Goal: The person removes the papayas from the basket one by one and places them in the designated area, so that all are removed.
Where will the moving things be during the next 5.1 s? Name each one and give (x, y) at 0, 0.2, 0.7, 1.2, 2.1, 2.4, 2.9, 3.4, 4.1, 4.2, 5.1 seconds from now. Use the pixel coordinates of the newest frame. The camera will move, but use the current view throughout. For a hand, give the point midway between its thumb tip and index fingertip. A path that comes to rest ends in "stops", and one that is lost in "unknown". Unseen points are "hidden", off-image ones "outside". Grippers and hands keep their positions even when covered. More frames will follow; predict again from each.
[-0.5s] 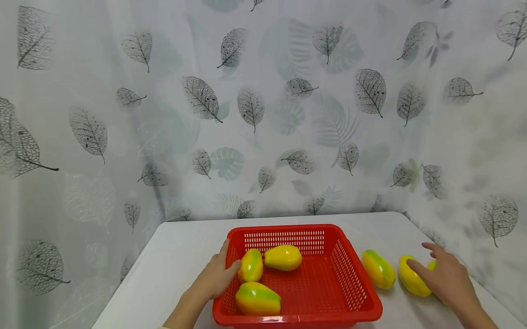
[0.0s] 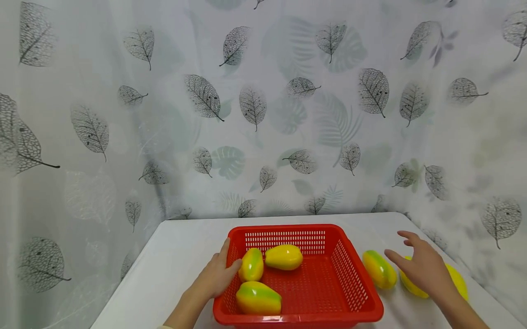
right hand: (394, 242) (383, 240) (358, 240) (345, 241) (313, 251) (303, 257) (291, 264) (276, 274) (263, 290) (261, 291) (261, 303)

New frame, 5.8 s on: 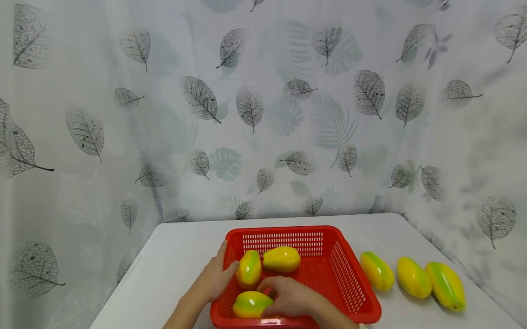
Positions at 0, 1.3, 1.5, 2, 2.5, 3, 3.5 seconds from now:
yellow-green papaya: (254, 305) (304, 275) (312, 276) (339, 272) (367, 270) (384, 281) (394, 291)
right hand: (262, 305) (310, 272) (318, 272) (346, 267) (376, 265) (395, 277) (406, 292)

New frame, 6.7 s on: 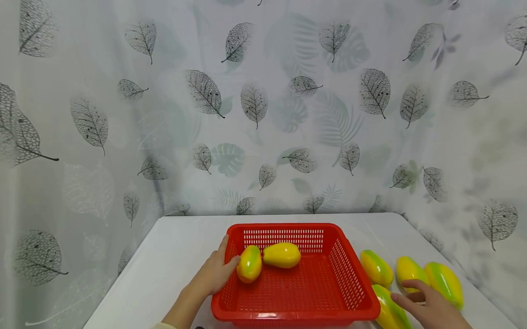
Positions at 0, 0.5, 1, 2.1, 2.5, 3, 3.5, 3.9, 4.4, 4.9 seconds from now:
right hand: (400, 295) (382, 276) (368, 267) (339, 249) (327, 247) (318, 247) (308, 240) (296, 237) (286, 238) (279, 244)

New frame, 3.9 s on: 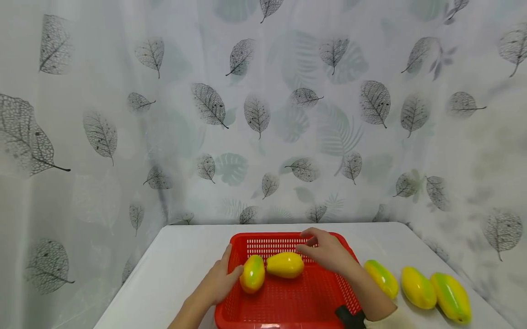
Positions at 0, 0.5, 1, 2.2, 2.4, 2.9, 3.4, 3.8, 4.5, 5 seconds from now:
yellow-green papaya: (285, 265) (285, 265) (284, 266) (284, 265) (285, 265) (294, 281) (298, 285) (294, 283) (296, 280) (299, 282)
right hand: (299, 245) (289, 246) (282, 252) (282, 264) (283, 264) (288, 277) (290, 284) (287, 284) (290, 281) (292, 283)

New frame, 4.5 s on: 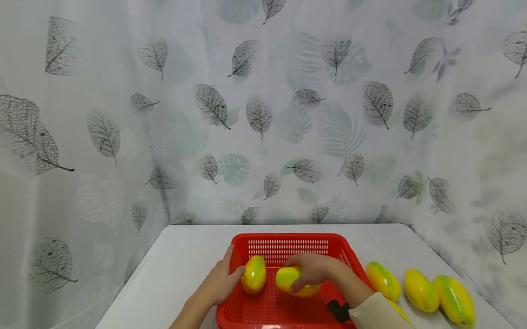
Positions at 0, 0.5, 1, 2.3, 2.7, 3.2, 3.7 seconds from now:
yellow-green papaya: (297, 281) (300, 283) (308, 282) (353, 271) (365, 268) (391, 276) (419, 294)
right hand: (291, 282) (293, 284) (300, 283) (344, 264) (357, 260) (384, 264) (409, 281)

